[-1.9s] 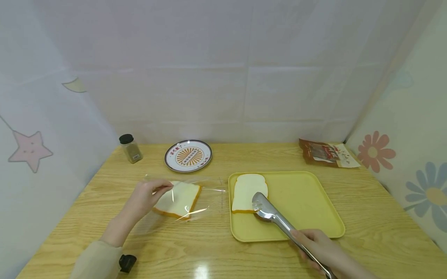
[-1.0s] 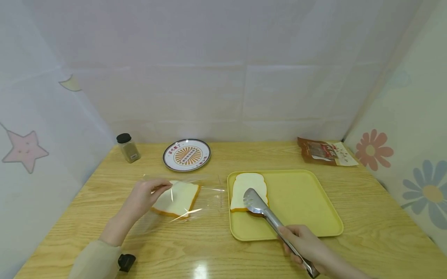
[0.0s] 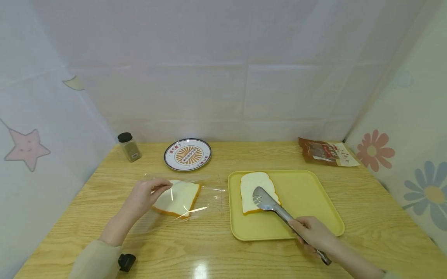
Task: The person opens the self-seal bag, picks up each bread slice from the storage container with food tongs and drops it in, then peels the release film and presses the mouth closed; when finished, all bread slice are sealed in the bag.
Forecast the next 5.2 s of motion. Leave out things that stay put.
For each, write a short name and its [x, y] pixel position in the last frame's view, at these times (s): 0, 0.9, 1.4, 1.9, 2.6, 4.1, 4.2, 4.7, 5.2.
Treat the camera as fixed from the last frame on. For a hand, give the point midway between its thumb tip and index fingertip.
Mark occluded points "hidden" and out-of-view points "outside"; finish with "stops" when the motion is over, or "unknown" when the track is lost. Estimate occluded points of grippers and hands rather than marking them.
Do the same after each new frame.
metal food tongs: [287, 219] [298, 207] [297, 201] [282, 196] [275, 196] [237, 189] [236, 189] [227, 190] [222, 191]
white bread slice: [259, 192] [262, 192] [255, 194] [242, 196] [235, 204] [200, 200] [198, 200] [191, 200] [185, 200]
white bread slice: [177, 198] [177, 198] [177, 198] [177, 198] [177, 198] [170, 205] [169, 205] [169, 209] [168, 211]
clear self-seal plastic bag: [184, 198] [183, 198] [184, 199] [183, 199] [183, 200] [177, 203] [176, 203] [176, 204] [175, 207]
right hand: [285, 229] [301, 216] [303, 207] [288, 199] [279, 196] [241, 189] [240, 190] [231, 190] [228, 191]

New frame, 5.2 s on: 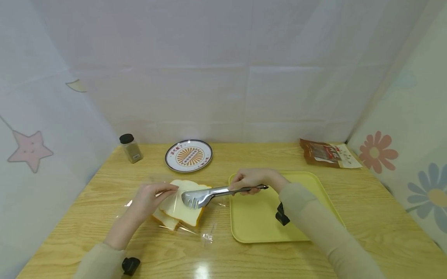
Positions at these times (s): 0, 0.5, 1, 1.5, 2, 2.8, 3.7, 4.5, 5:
metal food tongs: [222, 192] [214, 191] [206, 195] [202, 199] [204, 197] [207, 198] [218, 193] [241, 197] [268, 195]
white bread slice: [185, 201] [178, 198] [172, 195] [170, 194] [171, 190] [173, 196] stops
clear self-seal plastic bag: [175, 208] [173, 205] [171, 202] [169, 200] [171, 199] [173, 202] [176, 201] [178, 199] [179, 199]
left hand: [170, 192] [168, 190] [166, 189] [165, 189] [163, 188] [166, 191] [163, 184] [161, 181] [161, 180]
right hand: [227, 192] [218, 194] [209, 198] [204, 203] [205, 202] [209, 202] [220, 198] [243, 200] [270, 200]

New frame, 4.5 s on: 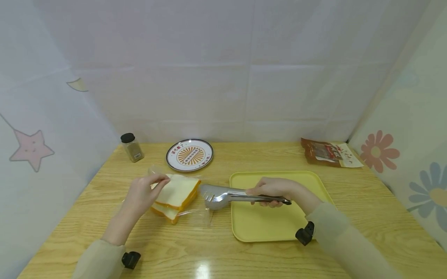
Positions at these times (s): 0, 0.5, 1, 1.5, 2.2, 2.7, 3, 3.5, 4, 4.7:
metal food tongs: [242, 196] [269, 195] [309, 195] [350, 200] [371, 205] [368, 203] [367, 204] stops
right hand: [244, 200] [271, 199] [316, 206] [350, 207] [371, 211] [367, 212] [365, 210] [365, 216] unknown

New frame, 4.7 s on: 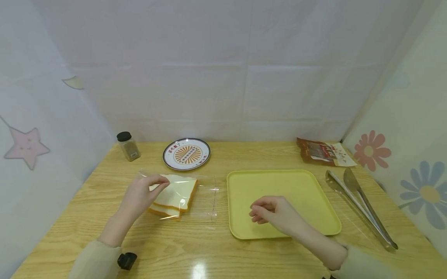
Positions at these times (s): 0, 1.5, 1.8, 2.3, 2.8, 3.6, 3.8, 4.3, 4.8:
left hand: [163, 184] [162, 184] [161, 185] [163, 186] [169, 184] [196, 175] [198, 176] [195, 175] [181, 160]
right hand: [246, 208] [189, 220] [188, 218] [188, 216] [191, 215] [191, 214] [191, 214] [191, 214] [206, 196]

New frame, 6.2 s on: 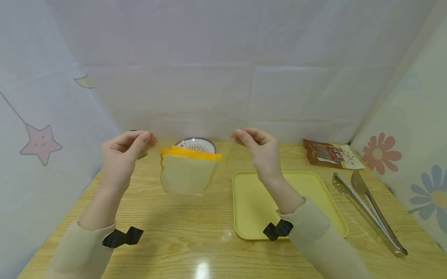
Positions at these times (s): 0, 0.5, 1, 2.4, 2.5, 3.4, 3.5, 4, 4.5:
white bread slice: [189, 170] [192, 190] [194, 194] [193, 198] stops
white bread slice: hidden [193, 185] [195, 188] [195, 190] [195, 190] [197, 191] stops
clear self-seal plastic bag: [193, 160] [193, 175] [194, 179] [193, 181] [194, 181] stops
left hand: [145, 137] [141, 152] [145, 161] stops
right hand: [231, 133] [231, 142] [230, 151] [227, 155] [229, 155] [232, 153] stops

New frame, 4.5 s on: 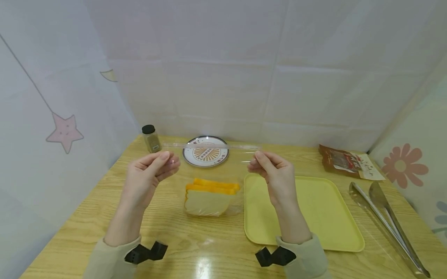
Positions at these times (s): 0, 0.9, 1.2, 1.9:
right hand: [249, 154] [244, 136] [218, 129] [164, 146]

